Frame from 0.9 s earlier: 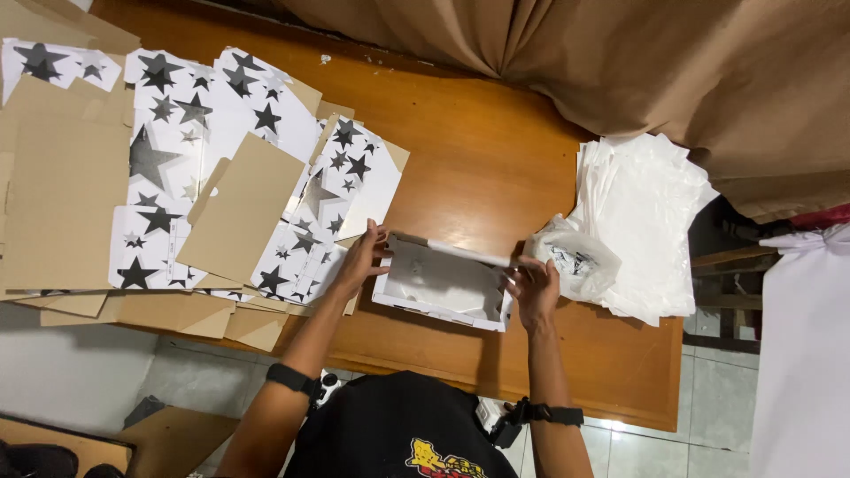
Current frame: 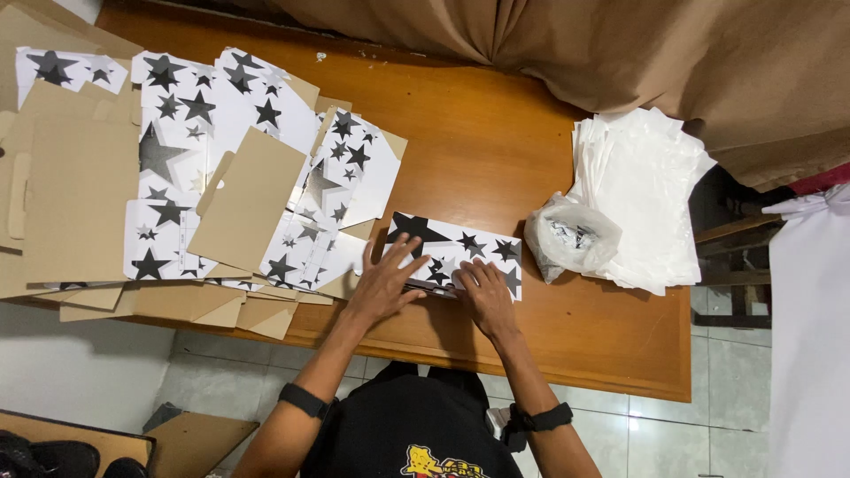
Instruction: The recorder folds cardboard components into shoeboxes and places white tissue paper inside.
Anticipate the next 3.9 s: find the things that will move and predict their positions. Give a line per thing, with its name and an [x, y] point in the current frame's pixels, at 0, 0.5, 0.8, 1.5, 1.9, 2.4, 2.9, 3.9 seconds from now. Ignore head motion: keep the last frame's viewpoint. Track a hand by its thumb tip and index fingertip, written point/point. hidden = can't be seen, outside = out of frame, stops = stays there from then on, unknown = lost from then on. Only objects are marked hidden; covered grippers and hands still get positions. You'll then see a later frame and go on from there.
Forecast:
white shoebox with black stars: [453, 258] [456, 259] [458, 260] [453, 261] [453, 261] [454, 263] [456, 262] [469, 248]
left hand: [422, 296]/[424, 255] [421, 285]/[437, 272] [428, 292]/[436, 277] [424, 298]/[429, 281] [424, 298]/[429, 281] [430, 296]/[430, 282] [431, 302]/[432, 283] [455, 332]/[427, 287]
right hand: [458, 292]/[459, 272] [460, 294]/[457, 275] [459, 300]/[460, 281] [458, 304]/[447, 292] [449, 311]/[441, 301] [451, 312]/[444, 296] [455, 297]/[453, 290] [513, 305]/[535, 271]

